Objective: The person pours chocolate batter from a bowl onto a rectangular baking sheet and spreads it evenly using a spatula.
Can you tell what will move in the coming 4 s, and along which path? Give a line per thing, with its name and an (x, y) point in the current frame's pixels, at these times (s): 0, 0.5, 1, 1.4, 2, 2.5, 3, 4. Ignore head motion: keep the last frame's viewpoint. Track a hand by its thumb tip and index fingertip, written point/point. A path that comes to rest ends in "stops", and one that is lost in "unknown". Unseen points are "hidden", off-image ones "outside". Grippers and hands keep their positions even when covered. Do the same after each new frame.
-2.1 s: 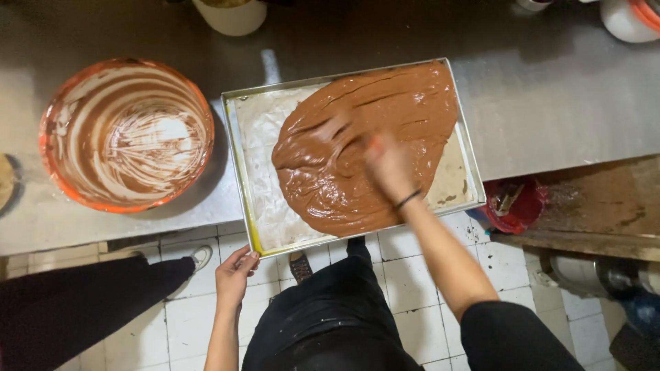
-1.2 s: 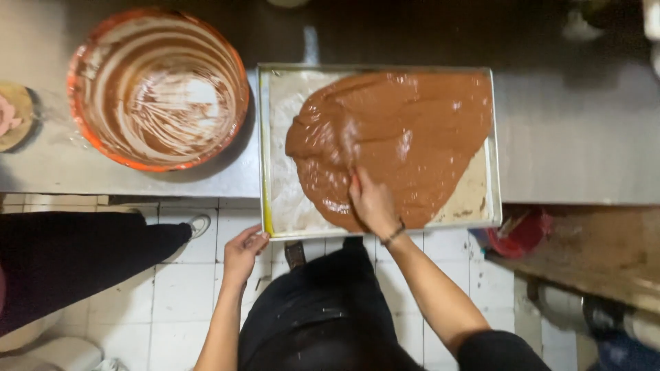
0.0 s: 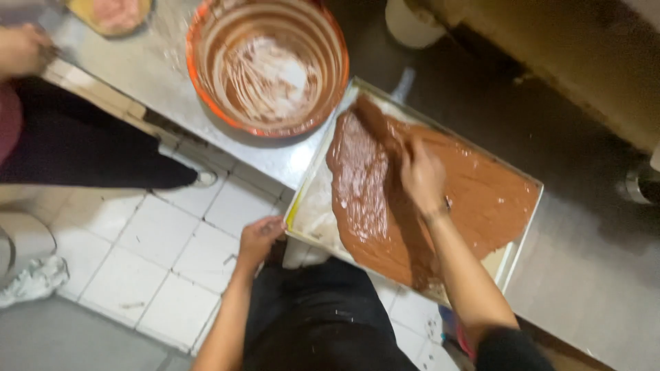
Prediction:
orange spatula: (386, 132) (397, 126) (390, 127) (396, 136) (381, 135) (448, 182) (379, 233) (453, 287)
right hand: (403, 159)/(405, 152) (409, 159)/(414, 146) (401, 156)/(404, 140) (410, 161)/(414, 153) (381, 155)/(381, 152) (452, 209)/(450, 208) (399, 255)/(396, 251) (427, 307)/(433, 296)

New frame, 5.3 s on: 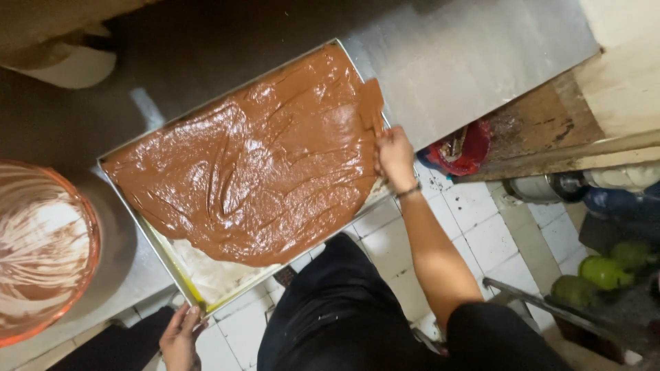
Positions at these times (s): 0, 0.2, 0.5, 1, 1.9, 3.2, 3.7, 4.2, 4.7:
orange spatula: (378, 115) (380, 155) (350, 187) (378, 175) (419, 167) (339, 219) (286, 257) (258, 249) (247, 185)
left hand: (196, 307)/(187, 301) (197, 304)/(190, 297) (197, 303)/(192, 296) (197, 303)/(192, 296) (196, 304)/(192, 297) (200, 303)/(192, 295) (199, 299)/(194, 291) stops
right hand: (379, 141)/(380, 139) (378, 151)/(384, 161) (365, 207)/(361, 205) (379, 201)/(381, 200) (440, 180)/(440, 181) (365, 240)/(362, 239) (310, 266)/(310, 260) (285, 256)/(289, 255) (271, 204)/(275, 205)

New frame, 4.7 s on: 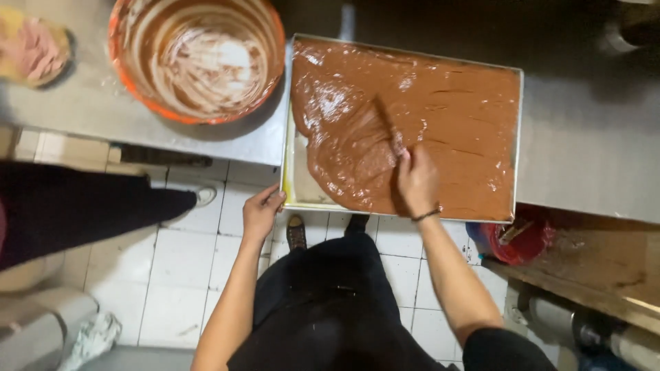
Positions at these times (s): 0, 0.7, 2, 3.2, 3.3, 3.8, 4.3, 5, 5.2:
orange spatula: (392, 134) (355, 156) (371, 162) (338, 83) (332, 124) (320, 214) (323, 216) (507, 226) (472, 214)
left hand: (285, 194)/(279, 186) (281, 196)/(277, 191) (235, 232)/(232, 224) (235, 256)/(232, 248) (237, 257)/(234, 249) (225, 240)/(225, 231) (231, 251)/(232, 243) (250, 236)/(250, 229) (248, 238)/(249, 231)
right hand: (398, 161)/(399, 164) (376, 167)/(378, 165) (381, 188)/(384, 188) (358, 99)/(364, 100) (358, 144)/(365, 148) (350, 232)/(352, 234) (337, 236)/(341, 235) (504, 240)/(507, 242) (469, 239)/(477, 233)

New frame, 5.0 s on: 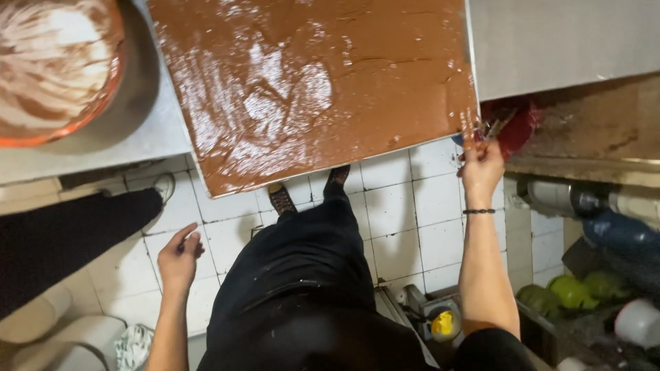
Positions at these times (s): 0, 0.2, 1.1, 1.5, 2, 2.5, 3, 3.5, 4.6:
orange spatula: (469, 129) (424, 131) (425, 86) (238, 120) outside (234, 24) (234, 137) (265, 167) (429, 150)
left hand: (196, 235)/(195, 228) (195, 238)/(196, 230) (193, 239)/(192, 232) (190, 239)/(194, 231) (180, 246)/(184, 238) (179, 263)/(183, 255) (180, 273)/(182, 265) (187, 246)/(188, 238) (347, 248)/(344, 238)
right hand: (469, 146)/(472, 147) (428, 159)/(435, 150) (421, 118)/(423, 114) (270, 137)/(270, 134) (448, 22)/(451, 15) (249, 64)/(242, 41) (264, 163)/(253, 152) (293, 181)/(301, 179) (444, 181)/(439, 167)

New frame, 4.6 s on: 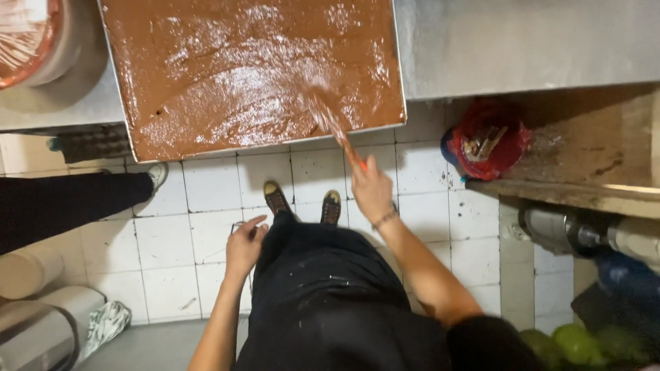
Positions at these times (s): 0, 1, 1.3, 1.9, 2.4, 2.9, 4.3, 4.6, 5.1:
orange spatula: (340, 134) (302, 95) (284, 112) (309, 41) (308, 29) (304, 45) (242, 127) (203, 132) (21, 52)
left hand: (263, 226)/(264, 218) (261, 141)/(271, 158) (226, 151)/(240, 160) (308, 64)/(314, 65) (316, 57)/(316, 54) (302, 80)/(307, 77) (233, 164)/(251, 167) (211, 167)/(207, 150) (8, 43)/(5, 50)
right hand: (357, 168)/(350, 152) (311, 82)/(317, 93) (313, 33)/(319, 43) (356, 45)/(358, 49) (333, 35)/(327, 37) (313, 46)/(323, 48) outside (363, 34)/(359, 28) (305, 27)/outside

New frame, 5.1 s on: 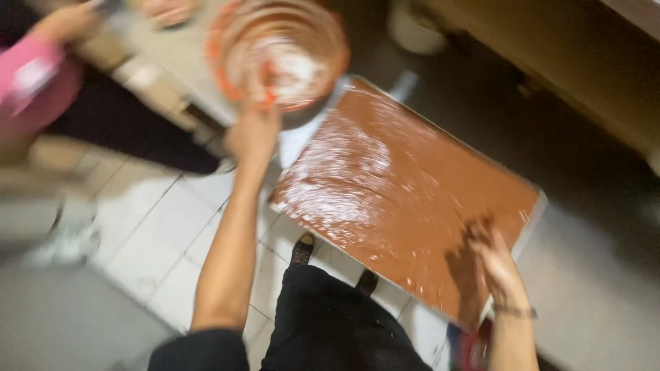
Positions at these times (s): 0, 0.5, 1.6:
orange spatula: (262, 91) (284, 77) (284, 77)
left hand: (279, 109)/(270, 105) (441, 268)/(461, 257) (261, 229)/(269, 195)
right hand: (465, 242)/(487, 221) (418, 281)/(424, 244) (365, 335)/(404, 319)

